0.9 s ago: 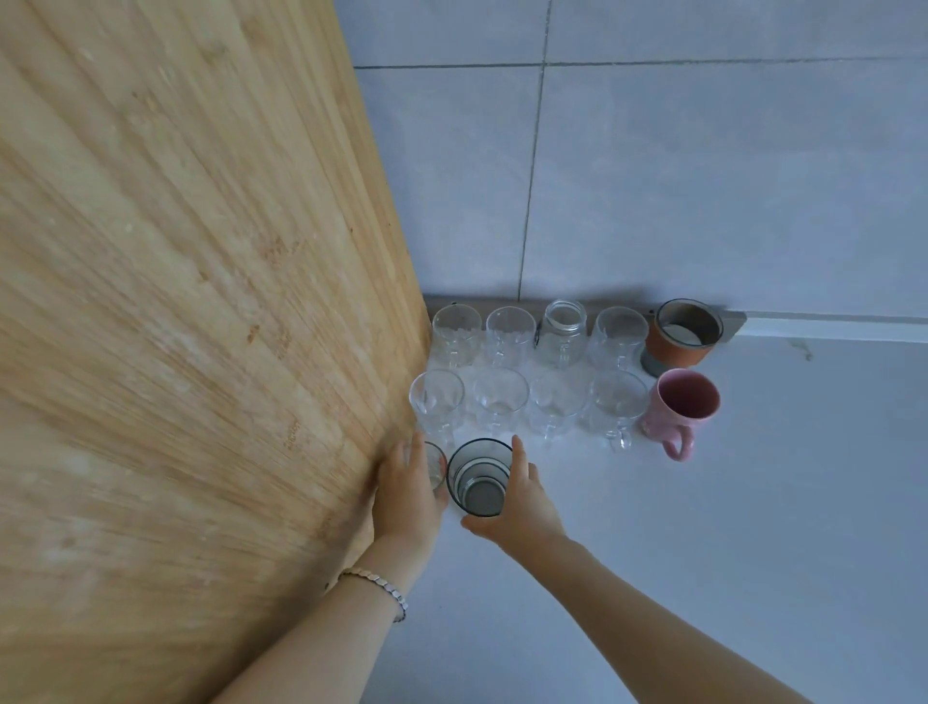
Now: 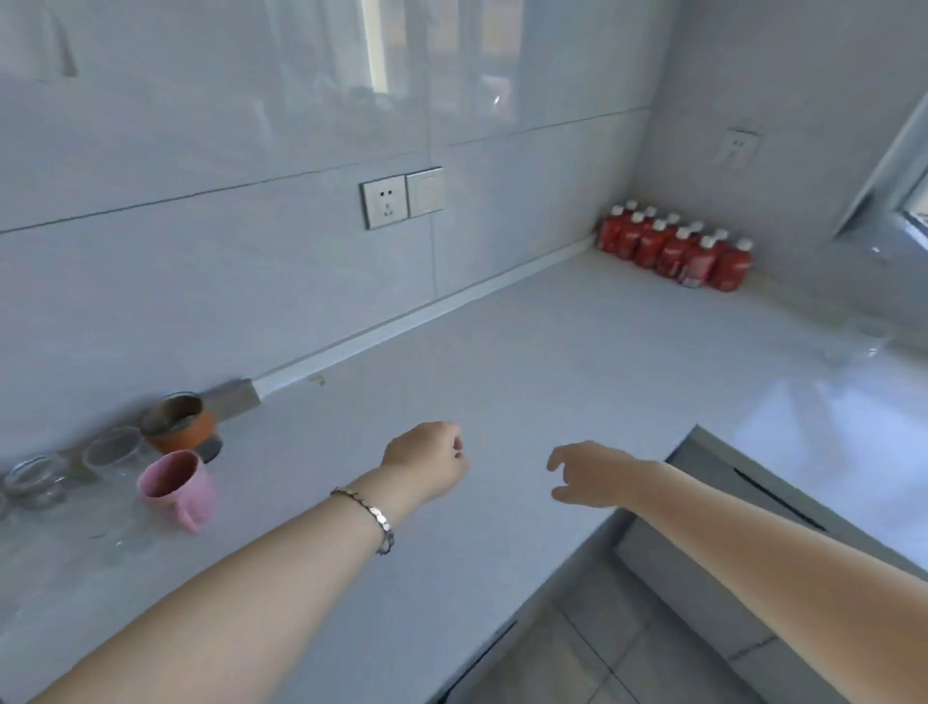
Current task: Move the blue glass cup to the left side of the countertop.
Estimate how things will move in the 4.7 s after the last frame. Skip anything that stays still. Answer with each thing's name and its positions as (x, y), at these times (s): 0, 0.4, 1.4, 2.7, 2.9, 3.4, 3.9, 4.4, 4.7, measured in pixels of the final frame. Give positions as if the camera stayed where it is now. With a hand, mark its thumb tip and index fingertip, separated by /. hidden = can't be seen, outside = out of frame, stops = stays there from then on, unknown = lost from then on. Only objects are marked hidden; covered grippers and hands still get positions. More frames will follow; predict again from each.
blue ribbed glass: hidden outside outside outside (811, 424) (466, 703) outside (43, 622) (39, 620)
blue ribbed glass: hidden outside outside outside (909, 418) (577, 567) (256, 584) (132, 589) (95, 583)
left hand: (457, 450)/(459, 446) (721, 421)/(713, 421) outside outside/(923, 361) (857, 443)/(790, 384) (518, 697)/(405, 634) outside/(32, 677) (76, 628)/(29, 584) (71, 630)/(41, 578)
right hand: (549, 485)/(545, 462) (847, 473)/(837, 462) outside outside (911, 444)/(866, 373) (583, 607)/(518, 503) (253, 624)/(228, 533) (130, 631)/(150, 537) (109, 620)/(128, 538)

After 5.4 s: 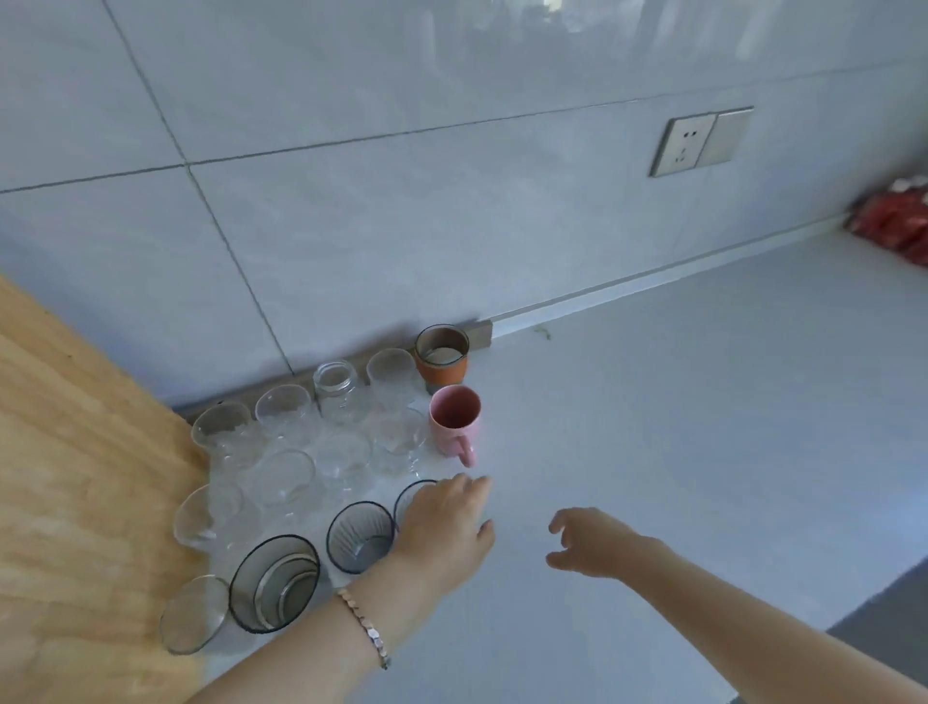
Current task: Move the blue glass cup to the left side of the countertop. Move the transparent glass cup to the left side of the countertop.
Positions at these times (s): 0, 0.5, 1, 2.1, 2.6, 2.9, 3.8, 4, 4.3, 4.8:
clear stemmed glass: outside outside outside outside outside outside (746, 549) (621, 527) (491, 497) (481, 500)
left hand: (492, 512)/(482, 489) outside outside outside outside outside outside outside (424, 644)/(401, 640) (384, 629)/(376, 619)
right hand: (547, 557)/(549, 528) outside outside outside outside outside (765, 595)/(705, 503) (624, 562)/(589, 484) (479, 528)/(475, 461) (476, 530)/(500, 465)

